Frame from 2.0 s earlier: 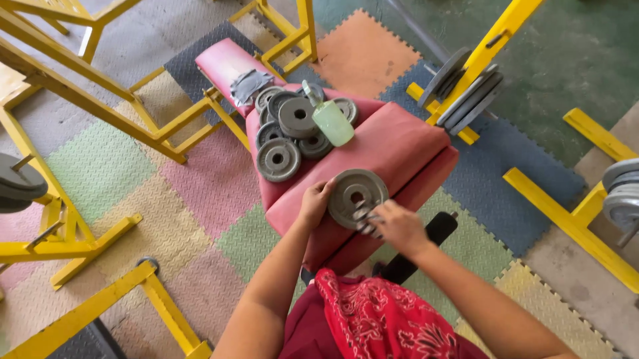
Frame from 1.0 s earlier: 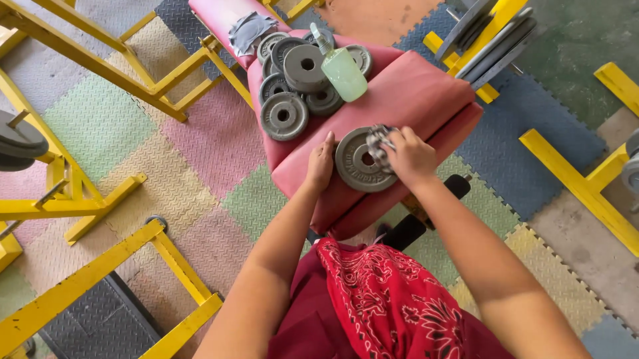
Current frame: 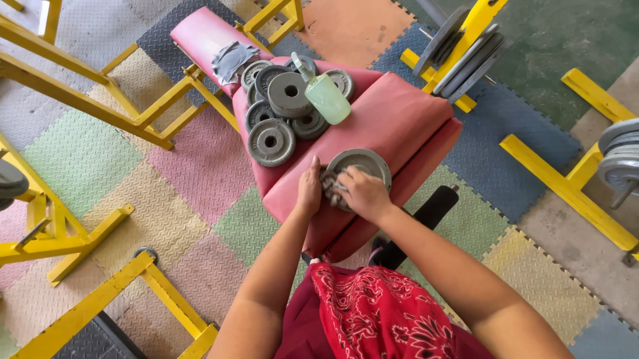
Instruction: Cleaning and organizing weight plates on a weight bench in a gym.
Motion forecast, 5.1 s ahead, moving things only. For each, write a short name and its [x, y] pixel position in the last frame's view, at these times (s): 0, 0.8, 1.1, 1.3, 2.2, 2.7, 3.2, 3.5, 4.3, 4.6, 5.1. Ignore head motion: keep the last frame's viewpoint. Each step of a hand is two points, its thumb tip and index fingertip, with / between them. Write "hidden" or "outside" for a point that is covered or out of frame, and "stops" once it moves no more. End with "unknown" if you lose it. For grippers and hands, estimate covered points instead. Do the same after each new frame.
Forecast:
large gray weight plate: [358, 177] [358, 177] [360, 182] [362, 186] [414, 279] [449, 346] [555, 356] [621, 355] outside outside outside
striped cloth: [335, 188] [380, 121] [386, 138] stops
left hand: [315, 158]/[334, 167] [332, 158]/[338, 167] [336, 162]/[335, 169] [336, 166]/[333, 172] [390, 259]/[377, 258] [439, 320]/[422, 309] [551, 331]/[524, 317] [611, 329]/[581, 316] outside/[631, 231] outside/[637, 153] outside
right hand: [334, 191]/[342, 183] [392, 139]/[407, 122] [386, 180]/[393, 176] [384, 184]/[386, 181] [445, 246]/[420, 237] [491, 332]/[476, 313] [601, 352]/[572, 329] outside/[626, 330] outside outside outside

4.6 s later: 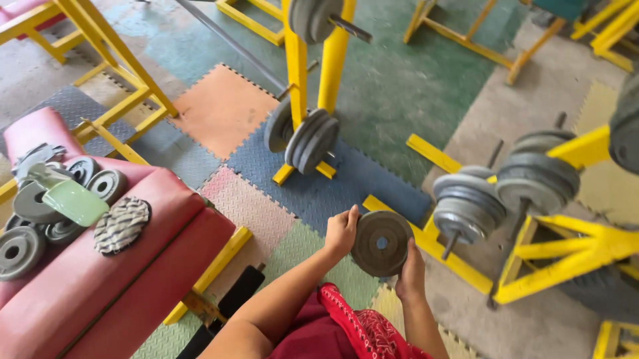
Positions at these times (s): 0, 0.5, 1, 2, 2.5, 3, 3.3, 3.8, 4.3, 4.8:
large gray weight plate: [381, 243] [368, 166] [383, 76] [374, 20] [350, 11] [348, 12] [337, 16] [337, 16] [337, 16] hidden
left hand: [356, 207]/[358, 215] [353, 158]/[344, 154] [371, 73]/[360, 68] [367, 26]/[355, 11] [347, 22]/outside [342, 24]/outside [338, 38]/[311, 16] [339, 94]/[308, 78] [299, 158]/[262, 155] [241, 249]/[195, 266]
right hand: [414, 239]/[401, 232] [396, 148]/[381, 150] [406, 57]/[397, 61] [390, 7]/[382, 13] outside outside [362, 33]/[351, 32] [336, 105]/[326, 96] [298, 159]/[283, 150] [251, 235]/[228, 231]

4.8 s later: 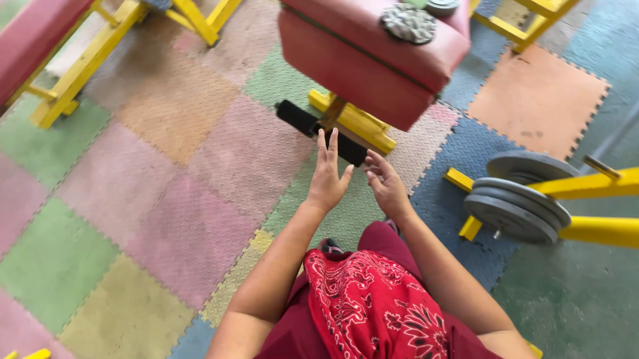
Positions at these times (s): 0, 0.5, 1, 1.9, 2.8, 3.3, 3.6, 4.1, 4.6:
left hand: [352, 168]/[332, 129] [274, 126]/[249, 93] [253, 80]/[226, 51] [221, 5]/outside outside outside outside outside outside
right hand: [368, 174]/[370, 152] [294, 98]/[289, 84] [252, 63]/[243, 55] [269, 0]/outside outside outside outside outside outside

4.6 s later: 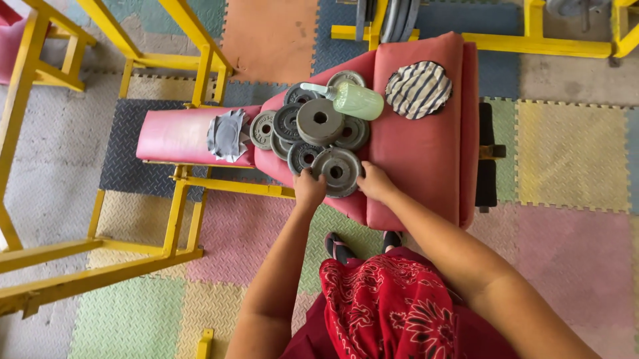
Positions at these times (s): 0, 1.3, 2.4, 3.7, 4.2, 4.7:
small gray weight plate: [335, 173] [446, 137] [441, 135] stops
green spray bottle: [354, 100] [354, 100] [343, 92] [405, 71] [539, 129] [511, 157]
left hand: [321, 174]/[308, 168] [425, 142]/[411, 144] [370, 156]/[364, 149] [386, 163]/[384, 156] [418, 152]/[408, 150] [430, 152]/[419, 153]
right hand: [358, 176]/[358, 167] [470, 130]/[465, 121] [347, 101]/[344, 68] [411, 65]/[421, 47] [550, 107]/[528, 82] [508, 160]/[494, 151]

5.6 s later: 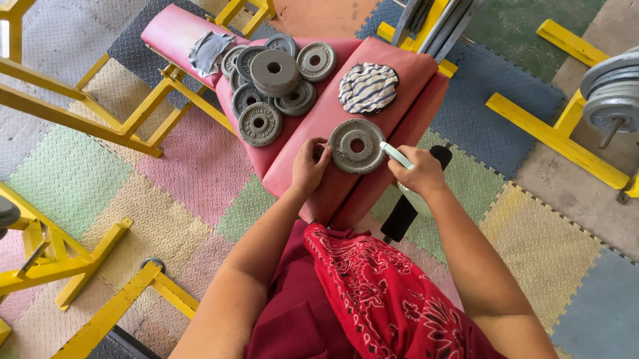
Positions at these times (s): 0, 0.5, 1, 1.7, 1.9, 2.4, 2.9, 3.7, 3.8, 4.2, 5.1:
striped cloth: [367, 88] [367, 88] [367, 88] [367, 88] [367, 88] [367, 88] [363, 83] [370, 94] [369, 92] [362, 122] [373, 106]
green spray bottle: [411, 185] [421, 179] [301, 115] [288, 110] [287, 109] [280, 101] [276, 110] stops
left hand: [330, 149]/[322, 142] [327, 143]/[322, 135] [262, 121]/[259, 112] [257, 114]/[256, 101] [260, 115]/[260, 99] [241, 84]/[248, 96] [292, 112]/[299, 120] [351, 172]/[309, 134] [356, 179]/[310, 133] [357, 178]/[312, 132] [353, 179]/[321, 138]
right hand: [393, 159]/[395, 156] [410, 145]/[406, 135] [277, 78]/[276, 67] [253, 74]/[263, 55] [249, 78]/[262, 51] [248, 86]/[271, 48] [341, 89]/[350, 62] [373, 120]/[370, 99] [375, 119]/[369, 96] [361, 139]/[361, 122] [373, 123]/[377, 110]

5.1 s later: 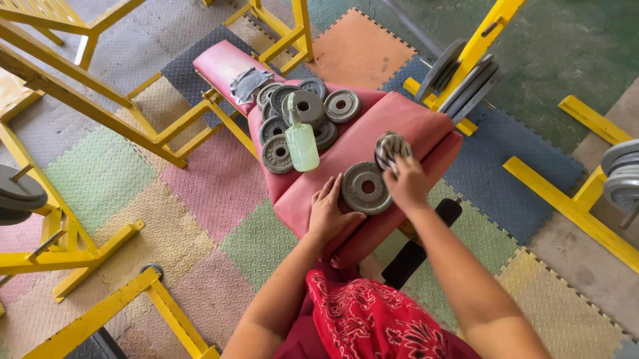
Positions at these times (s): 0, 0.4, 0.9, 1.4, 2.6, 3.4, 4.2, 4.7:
striped cloth: [392, 152] [367, 199] [368, 166] [389, 183] [356, 175] [356, 174] [356, 174] [380, 166]
right hand: [389, 167]/[394, 156] [367, 219]/[367, 208] [355, 183]/[355, 175] [392, 200]/[390, 192] [349, 192]/[351, 187] [352, 192]/[354, 188] [352, 192]/[355, 188] [379, 181]/[381, 177]

